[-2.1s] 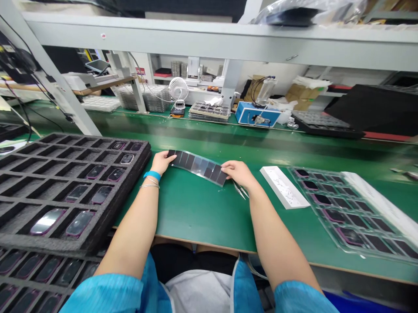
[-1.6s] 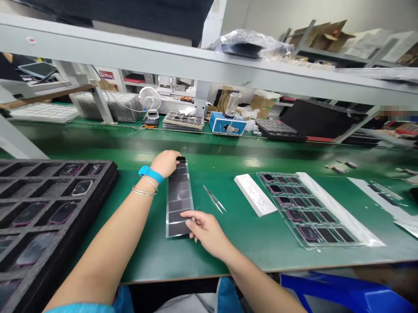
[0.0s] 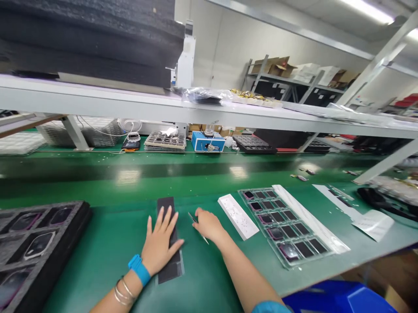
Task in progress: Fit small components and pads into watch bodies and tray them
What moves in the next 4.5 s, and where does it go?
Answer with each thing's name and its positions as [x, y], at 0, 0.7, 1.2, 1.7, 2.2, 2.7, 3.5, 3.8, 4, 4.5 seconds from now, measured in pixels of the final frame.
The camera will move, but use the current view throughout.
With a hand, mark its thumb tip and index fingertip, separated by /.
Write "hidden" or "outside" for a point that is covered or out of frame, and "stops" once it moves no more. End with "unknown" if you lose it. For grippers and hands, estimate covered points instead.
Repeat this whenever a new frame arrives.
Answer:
black pad strip with a gap: [170, 240] [170, 240] [170, 240] [170, 236] [179, 233] [184, 231] [174, 228] stops
metal tweezers: [199, 228] [198, 212] [201, 213] stops
left hand: [178, 237]/[177, 213] [182, 246]/[180, 219] [160, 249]/[161, 213] unknown
right hand: [195, 224]/[195, 215] [198, 213]/[196, 207] [192, 218]/[191, 205] [177, 254]/[176, 221] [186, 253]/[181, 220] [191, 250]/[187, 219] [185, 249]/[182, 218] stops

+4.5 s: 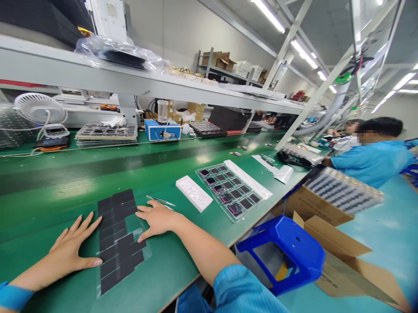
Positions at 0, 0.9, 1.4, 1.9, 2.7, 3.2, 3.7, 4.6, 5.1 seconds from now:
purple watch body with yellow battery: [237, 154] [237, 154] [237, 154] [237, 154] [237, 154] [230, 155] [224, 156] [93, 237] [102, 235]
right hand: [138, 244]/[134, 214] [137, 244]/[135, 213] [138, 244]/[135, 213] [139, 244]/[135, 213] [222, 156]/[222, 157] [228, 156]/[232, 156] [222, 155]/[224, 157] [117, 238]/[101, 226] [118, 227]/[112, 229]

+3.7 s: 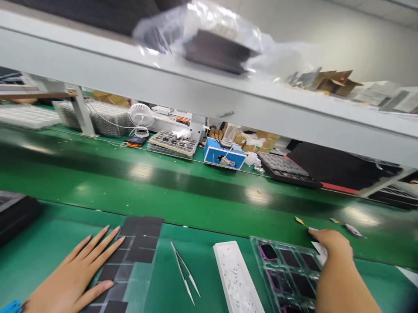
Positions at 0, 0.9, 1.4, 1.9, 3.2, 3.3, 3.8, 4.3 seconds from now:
purple watch body with yellow battery: [313, 233] outside outside [94, 302] [101, 312] outside outside [99, 301]
left hand: [109, 280]/[122, 243] outside/[110, 304] outside/[121, 289] [93, 308]/[123, 270] outside/[130, 270] outside/[130, 273] outside/[129, 278] outside/[125, 263]
right hand: [307, 226]/[312, 231] outside/[77, 300] [98, 309]/[90, 308] outside [134, 286]/[130, 285] [110, 301]/[105, 300] [108, 305]/[100, 307] outside

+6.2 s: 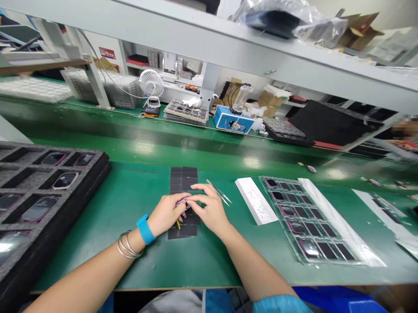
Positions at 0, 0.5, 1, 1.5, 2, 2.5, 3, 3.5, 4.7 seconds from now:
purple watch body with yellow battery: [184, 205] [184, 209] [183, 202] [186, 203] [186, 202] [189, 199] [188, 200] [186, 202] [181, 193]
left hand: [185, 202]/[194, 196] [185, 205]/[195, 196] [186, 200]/[195, 195] [188, 200]/[197, 195] [187, 200]/[195, 191] [188, 199]/[194, 190] [188, 201]/[197, 190] [189, 203]/[190, 181] [187, 193]/[187, 181]
right hand: [190, 200]/[187, 201] [192, 203]/[186, 203] [189, 198]/[186, 196] [191, 198]/[188, 197] [194, 200]/[187, 200] [191, 196]/[189, 195] [190, 197]/[190, 197] [189, 196]/[187, 192] [195, 195]/[190, 188]

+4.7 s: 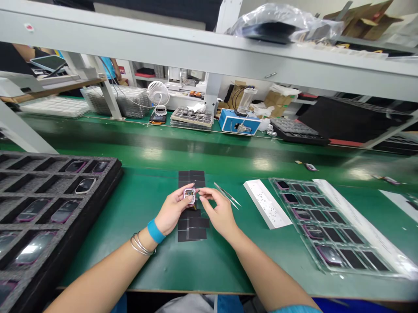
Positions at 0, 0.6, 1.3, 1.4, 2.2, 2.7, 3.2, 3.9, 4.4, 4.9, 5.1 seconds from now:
metal tweezers: [227, 195] [227, 195] [226, 194] [224, 193] [316, 177] [408, 256] [336, 233] [242, 202] [217, 209] [240, 195] [240, 193]
purple watch body with yellow battery: [189, 196] [192, 198] [191, 198] [190, 198] [189, 196] [189, 196] [184, 190] [141, 167] [193, 209] [202, 225] [217, 233]
white printed adhesive sheet: [359, 222] [359, 222] [359, 222] [359, 222] [359, 222] [361, 217] [296, 213] [194, 208] [182, 216] [185, 209] [185, 209]
left hand: [195, 196]/[194, 184] [196, 197]/[195, 186] [195, 196]/[195, 185] [195, 197]/[194, 185] [193, 195]/[193, 183] [193, 194]/[192, 183] [186, 190]/[187, 178] [139, 167]/[140, 158] [194, 204]/[201, 198] [208, 221]/[211, 215] [223, 229]/[225, 222]
right hand: [203, 197]/[198, 191] [201, 200]/[198, 198] [223, 191]/[223, 188] [225, 192]/[228, 187] [282, 171]/[280, 167] [395, 246]/[402, 248] unknown

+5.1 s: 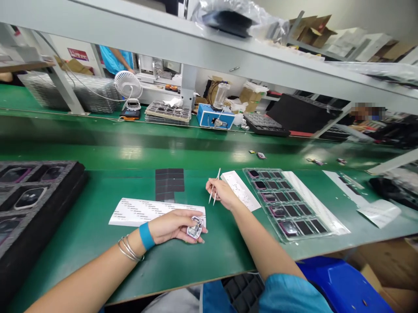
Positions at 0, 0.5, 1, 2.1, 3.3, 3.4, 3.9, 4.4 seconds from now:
metal tweezers: [215, 186] [213, 192] [214, 193] [214, 192] [207, 188] [205, 191] [202, 194] [202, 193]
purple watch body with yellow battery: [195, 228] [192, 224] [193, 223] [198, 223] [176, 194] [175, 192] stops
left hand: [198, 223]/[203, 216] [197, 221]/[197, 210] [196, 222]/[198, 212] [201, 223]/[202, 211] [178, 194]/[180, 182] [175, 192]/[178, 180] [174, 192]/[176, 180] [178, 194]/[177, 181]
right hand: [208, 180]/[207, 190] [206, 201]/[208, 197] [206, 203]/[206, 200] [206, 203]/[205, 201] [195, 187]/[197, 186] [189, 190]/[192, 189] [186, 193]/[189, 191] [184, 194]/[187, 192]

